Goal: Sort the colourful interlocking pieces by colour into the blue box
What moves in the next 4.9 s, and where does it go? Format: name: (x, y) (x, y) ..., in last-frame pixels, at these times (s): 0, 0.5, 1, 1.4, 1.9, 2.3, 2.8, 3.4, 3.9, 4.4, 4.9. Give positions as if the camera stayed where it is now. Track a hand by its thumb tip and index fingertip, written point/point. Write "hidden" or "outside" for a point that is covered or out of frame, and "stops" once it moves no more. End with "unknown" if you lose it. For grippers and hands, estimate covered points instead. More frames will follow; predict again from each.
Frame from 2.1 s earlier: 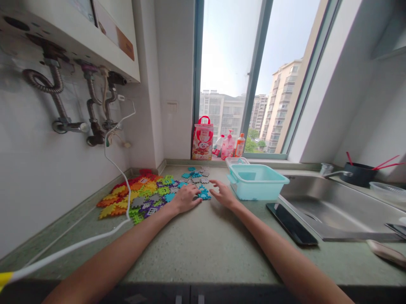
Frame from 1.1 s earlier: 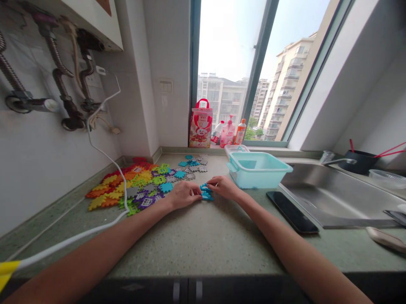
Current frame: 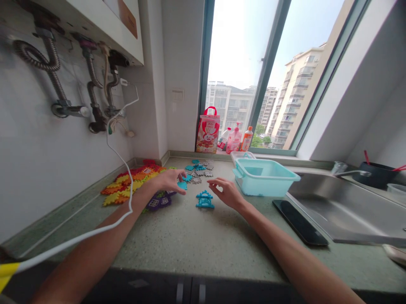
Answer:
blue interlocking piece: (183, 185) (203, 185) (205, 190) hidden hidden hidden hidden hidden hidden hidden hidden
blue interlocking piece: (188, 178) (187, 179) (187, 180) (187, 178) (189, 176) (191, 176) (204, 182) (205, 187) hidden hidden hidden
left hand: (185, 193)/(186, 180) (201, 189)/(204, 175) (189, 184)/(187, 179) (189, 181)/(187, 173) (191, 181)/(190, 172) (193, 180)/(195, 171) (204, 189)/(208, 178) (201, 186)/(203, 185) (197, 192)/(202, 191) (196, 196)/(201, 196) (199, 191)/(202, 188)

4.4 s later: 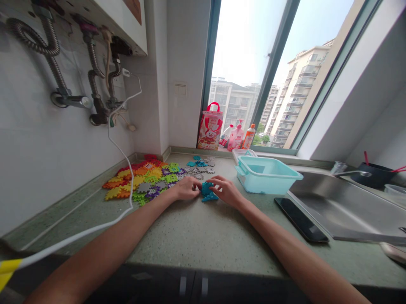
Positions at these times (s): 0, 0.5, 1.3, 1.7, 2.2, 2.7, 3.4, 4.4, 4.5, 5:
blue interlocking piece: hidden hidden hidden hidden hidden (176, 169) (182, 166) (207, 189) (207, 189) hidden
left hand: (199, 192)/(204, 192) (202, 188)/(205, 185) (202, 195)/(205, 194) (203, 198)/(207, 183) (193, 179)/(196, 172) (177, 171)/(173, 165) (184, 172)/(185, 162) (205, 202)/(209, 179) (205, 205)/(209, 187) (205, 202)/(206, 195)
right hand: (210, 187)/(206, 183) (210, 187)/(207, 184) (209, 188)/(206, 183) (213, 184)/(207, 178) (210, 186)/(211, 178) (214, 181)/(213, 179) (217, 178)/(214, 172) (208, 193)/(210, 180) (208, 195)/(209, 182) (207, 201)/(204, 186)

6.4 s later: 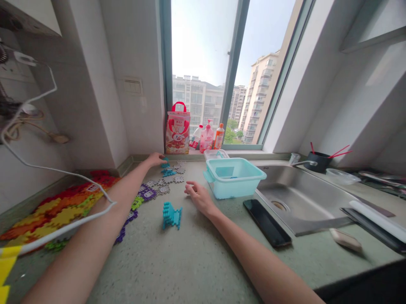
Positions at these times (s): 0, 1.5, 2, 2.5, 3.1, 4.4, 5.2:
blue interlocking piece: (163, 162) (157, 212) (151, 221) (157, 217) (153, 218) hidden hidden
left hand: (167, 165)/(164, 160) (154, 209)/(160, 198) (156, 212)/(161, 200) (157, 206)/(167, 204) (160, 220)/(169, 211) (167, 232)/(164, 220) (169, 233)/(166, 213)
right hand: (186, 185)/(185, 184) (164, 220)/(164, 195) (159, 225)/(151, 203) (163, 223)/(155, 204) (159, 227)/(149, 207) (168, 226)/(168, 208) (168, 227)/(167, 204)

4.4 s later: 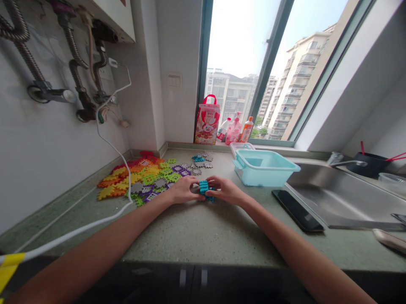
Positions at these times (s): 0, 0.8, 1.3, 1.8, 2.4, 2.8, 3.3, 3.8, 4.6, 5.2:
stack of blue interlocking pieces: (206, 188) (203, 188) (203, 191) (202, 189) (201, 189) (201, 189) (205, 182) (258, 152) hidden hidden
left hand: (204, 200)/(201, 192) (207, 200)/(201, 186) (199, 199)/(201, 182) (201, 198)/(198, 189) (201, 197)/(195, 190) (195, 197)/(195, 189) (197, 195)/(198, 176) (198, 196)/(200, 180) (197, 192)/(199, 186) (204, 157)/(199, 150)
right hand: (206, 195)/(204, 183) (206, 196)/(203, 179) (213, 194)/(205, 193) (207, 200)/(203, 189) (206, 198)/(203, 190) (206, 198)/(206, 192) (210, 190)/(210, 182) (255, 159)/(265, 155) (209, 187)/(207, 184) (209, 187)/(207, 182)

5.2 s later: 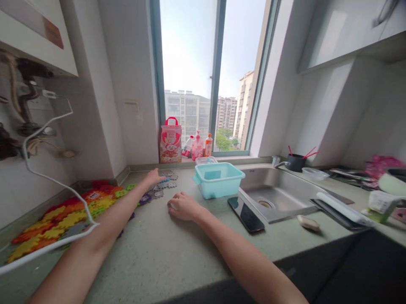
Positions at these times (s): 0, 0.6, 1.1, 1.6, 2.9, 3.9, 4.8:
small bunch of blue interlocking pieces: (162, 179) (161, 190) (159, 205) (157, 205) (160, 212) (161, 212) (209, 167)
left hand: (168, 178)/(163, 171) (157, 174)/(163, 173) (159, 210)/(163, 193) (159, 210)/(158, 199) (154, 211)/(164, 204) (152, 212)/(159, 203) (147, 202)/(152, 197)
right hand: (169, 211)/(168, 205) (171, 210)/(169, 206) (169, 202)/(168, 202) (170, 203)/(168, 195) (169, 213)/(168, 212) (158, 225)/(162, 202) (208, 168)/(214, 160)

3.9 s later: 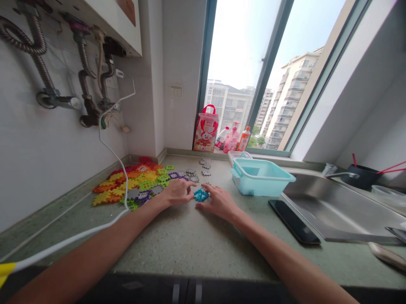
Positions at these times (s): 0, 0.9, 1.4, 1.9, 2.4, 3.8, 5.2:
small bunch of blue interlocking pieces: (201, 195) (257, 161) hidden hidden hidden hidden hidden
grey interlocking piece: hidden (208, 186) (206, 187) (211, 191) (206, 193) (200, 194) (203, 182)
grey interlocking piece: hidden (194, 179) (194, 179) (194, 179) (204, 183) hidden hidden
left hand: (191, 193)/(197, 186) (187, 183)/(190, 180) (188, 187)/(190, 181) (188, 186)/(186, 183) (205, 210)/(206, 195) (133, 197)/(133, 185) (183, 177)/(180, 171)
right hand: (197, 206)/(200, 186) (255, 161)/(263, 153) (208, 194)/(205, 185) (210, 196)/(208, 189) (206, 192)/(209, 188) (201, 199)/(198, 192) (201, 185)/(202, 182)

